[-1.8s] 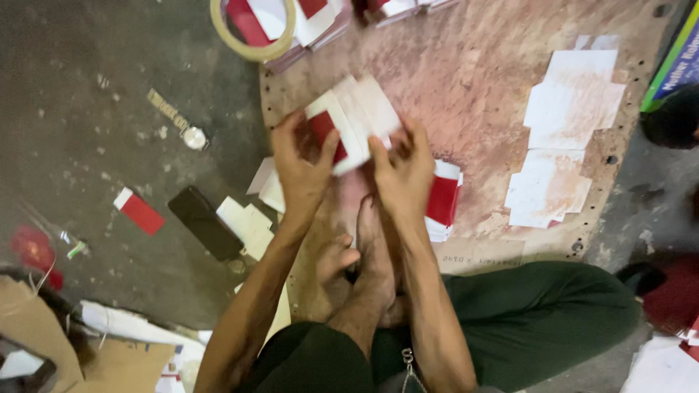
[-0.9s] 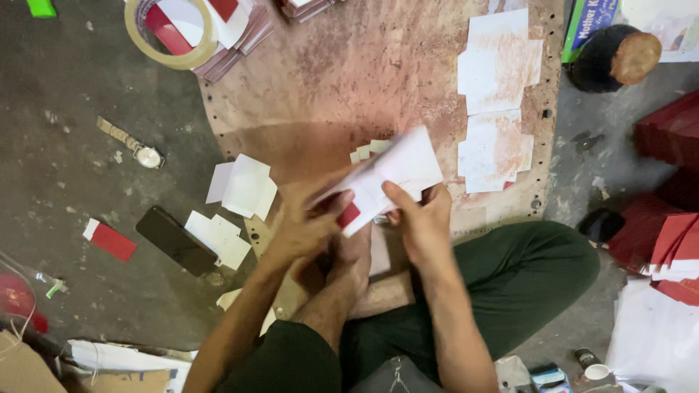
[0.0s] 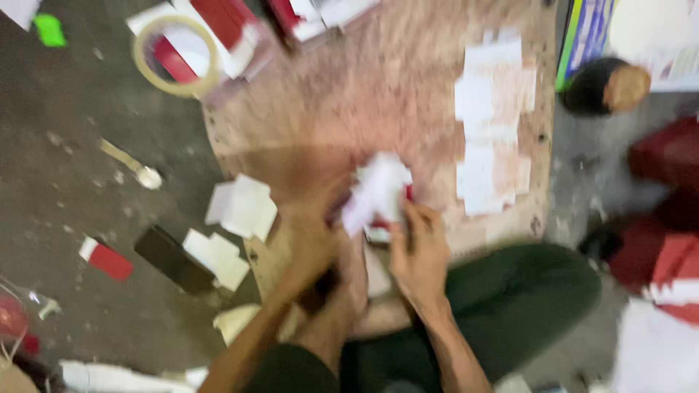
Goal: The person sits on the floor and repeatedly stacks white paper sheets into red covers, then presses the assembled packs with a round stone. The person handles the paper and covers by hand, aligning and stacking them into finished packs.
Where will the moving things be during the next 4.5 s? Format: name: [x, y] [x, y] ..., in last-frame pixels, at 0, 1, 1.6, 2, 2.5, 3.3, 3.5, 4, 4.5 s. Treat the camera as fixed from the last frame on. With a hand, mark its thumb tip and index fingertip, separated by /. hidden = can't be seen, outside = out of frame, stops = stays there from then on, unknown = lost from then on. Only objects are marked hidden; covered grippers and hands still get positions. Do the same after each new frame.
bundle of white and red paper blanks: [369, 196] [358, 187] [355, 174] [346, 183] [352, 185] [363, 200] [361, 180] [345, 187] [345, 196]
left hand: [340, 215]/[346, 182] [343, 200]/[342, 183] [318, 194]/[319, 175] [338, 203]/[337, 187] [337, 201]/[333, 182] [346, 198]/[341, 170] [345, 199]/[340, 174] [320, 189]/[325, 170] [328, 193]/[331, 173]
right hand: [397, 217]/[403, 203] [395, 212]/[396, 197] [393, 204]/[401, 188] [396, 239]/[401, 225] [391, 234]/[394, 218] [384, 207]/[399, 185] [383, 220]/[392, 203] [389, 208]/[402, 189] [397, 201]/[407, 197]

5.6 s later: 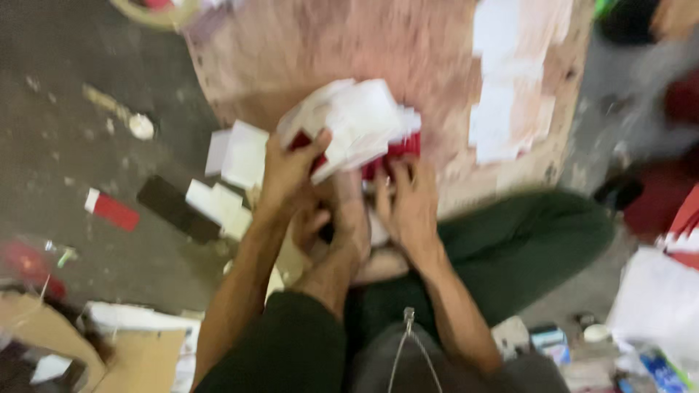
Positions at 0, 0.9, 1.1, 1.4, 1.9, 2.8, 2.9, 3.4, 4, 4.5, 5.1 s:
bundle of white and red paper blanks: [344, 126] [344, 148] [341, 158] [384, 154] [386, 156] [403, 157] [402, 159] [364, 126] [372, 136] [365, 139] [349, 138]
left hand: [345, 178]/[335, 156] [323, 143]/[313, 125] [318, 163]/[308, 143] [352, 168]/[342, 155] [363, 158]/[349, 145] [371, 161]/[360, 140] [372, 166]/[361, 145] [366, 154]/[341, 133] [363, 163]/[341, 145] [359, 161]/[338, 141] [353, 164]/[340, 146]
right hand: [391, 193]/[396, 179] [379, 195]/[381, 174] [387, 263]/[388, 231] [407, 180]/[407, 162] [422, 188]/[424, 179] [403, 177]/[417, 158] [415, 167]/[420, 157] [398, 184]/[401, 170] [404, 204]/[408, 179] [401, 189]/[407, 170] [395, 203]/[398, 186]

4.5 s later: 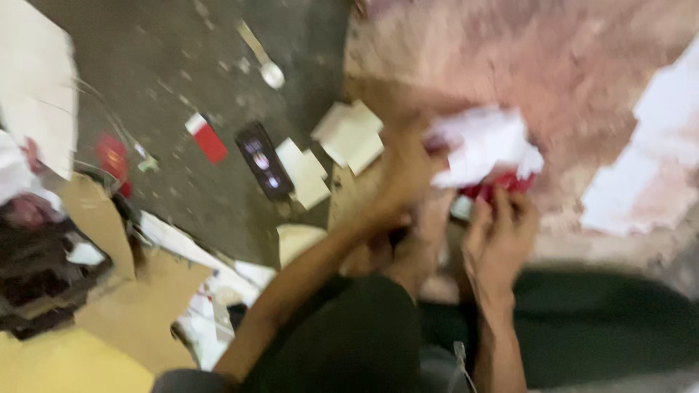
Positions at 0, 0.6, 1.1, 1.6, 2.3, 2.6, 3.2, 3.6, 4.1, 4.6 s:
bundle of white and red paper blanks: [477, 147] [463, 140] [457, 141] [458, 148] [468, 179] [460, 188] [463, 186] [455, 177] [449, 189] [441, 169]
left hand: [461, 167]/[446, 137] [456, 168]/[447, 144] [452, 161]/[443, 137] [449, 165]/[442, 144] [465, 168]/[459, 146] [466, 174]/[463, 152] [466, 168]/[462, 149] [450, 178]/[443, 165] [450, 171]/[446, 158] [433, 151]/[424, 144]
right hand: [490, 213]/[507, 197] [480, 224]/[492, 210] [475, 218]/[491, 203] [475, 207]/[497, 192] [478, 208]/[496, 195] [485, 198]/[503, 182] [479, 203]/[496, 189] [478, 209]/[497, 196] [488, 205]/[497, 196] [512, 185]/[518, 178]

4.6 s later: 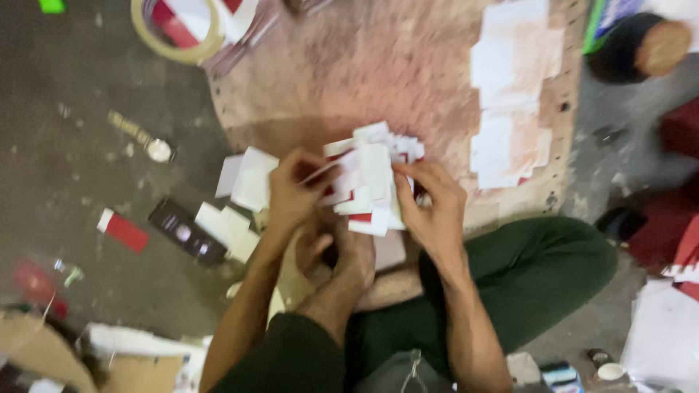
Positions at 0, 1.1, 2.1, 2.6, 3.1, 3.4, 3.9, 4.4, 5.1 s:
stack of red covers with white flaps: [398, 169] [398, 169] [398, 169] [398, 169] [398, 169] [398, 169] [398, 169] [375, 183] [387, 150]
left hand: [334, 169]/[323, 166] [362, 173]/[355, 160] [383, 195]/[380, 146] [393, 209]/[375, 148] [382, 221]/[365, 164] [383, 218]/[368, 158] [383, 209]/[364, 144] [366, 189]/[380, 130] [373, 173]/[364, 160]
right hand: [401, 172]/[403, 164] [399, 196]/[400, 182] [381, 133]/[383, 116] [405, 134]/[443, 93] [538, 317]/[566, 289] [489, 293]/[534, 275] [410, 227]/[460, 203] [384, 191]/[399, 153] [391, 169]/[415, 131]

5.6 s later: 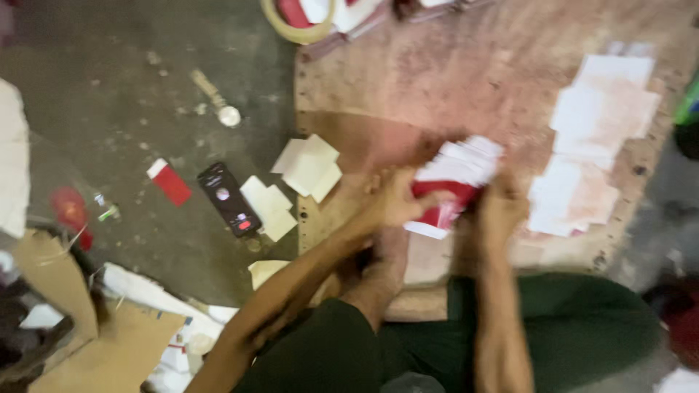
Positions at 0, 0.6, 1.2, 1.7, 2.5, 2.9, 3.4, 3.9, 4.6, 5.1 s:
stack of red covers with white flaps: [451, 188] [454, 177] [453, 183] [419, 179] [435, 152] [448, 155] [440, 149] [438, 168] [431, 172] [435, 175]
left hand: [448, 193]/[444, 168] [451, 215]/[472, 155] [440, 180]/[463, 145] [434, 192]/[435, 156] [450, 197]/[423, 103] [439, 168]/[436, 133] [445, 161]/[437, 120] [421, 157]/[432, 143] [434, 188]/[434, 144] [419, 182]/[438, 149]
right hand: [503, 170]/[484, 182] [560, 238]/[558, 155] [406, 233]/[456, 177] [466, 173]/[481, 149] [533, 195]/[500, 125] [496, 206]/[546, 147] [447, 179]/[480, 140] [457, 182]/[497, 147] [449, 185]/[495, 142] [432, 194]/[443, 165]

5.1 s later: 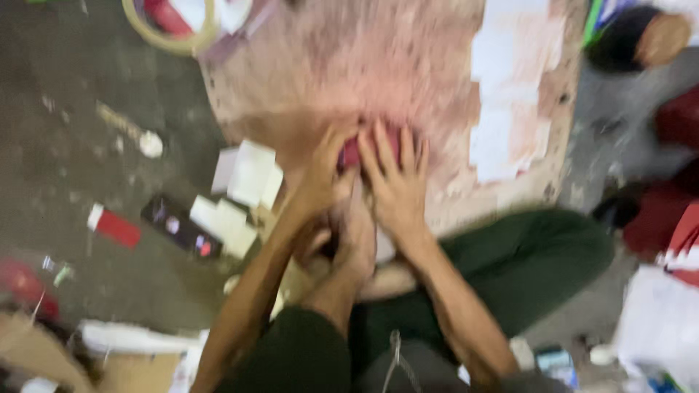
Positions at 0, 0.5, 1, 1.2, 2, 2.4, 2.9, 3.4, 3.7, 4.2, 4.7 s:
stack of red covers with white flaps: [371, 147] [368, 140] [364, 146] [364, 147] [348, 134] [368, 149] [372, 139] [380, 152] [373, 153] [370, 120] [373, 58]
left hand: [354, 160]/[358, 123] [353, 162]/[355, 130] [357, 160]/[353, 132] [356, 155]/[357, 130] [348, 139]/[344, 111] [360, 149]/[366, 131] [360, 149]/[368, 127] [363, 150]/[369, 137] [366, 151]/[371, 139] [353, 133]/[346, 101] [329, 108]/[341, 68]
right hand: [369, 167]/[364, 136] [375, 168]/[412, 128] [374, 153]/[377, 120] [378, 156]/[380, 111] [368, 144]/[368, 102] [375, 143]/[387, 118] [377, 137]/[385, 112] [375, 145]/[380, 128] [378, 144]/[387, 106] [416, 97]/[430, 94] [401, 39]/outside

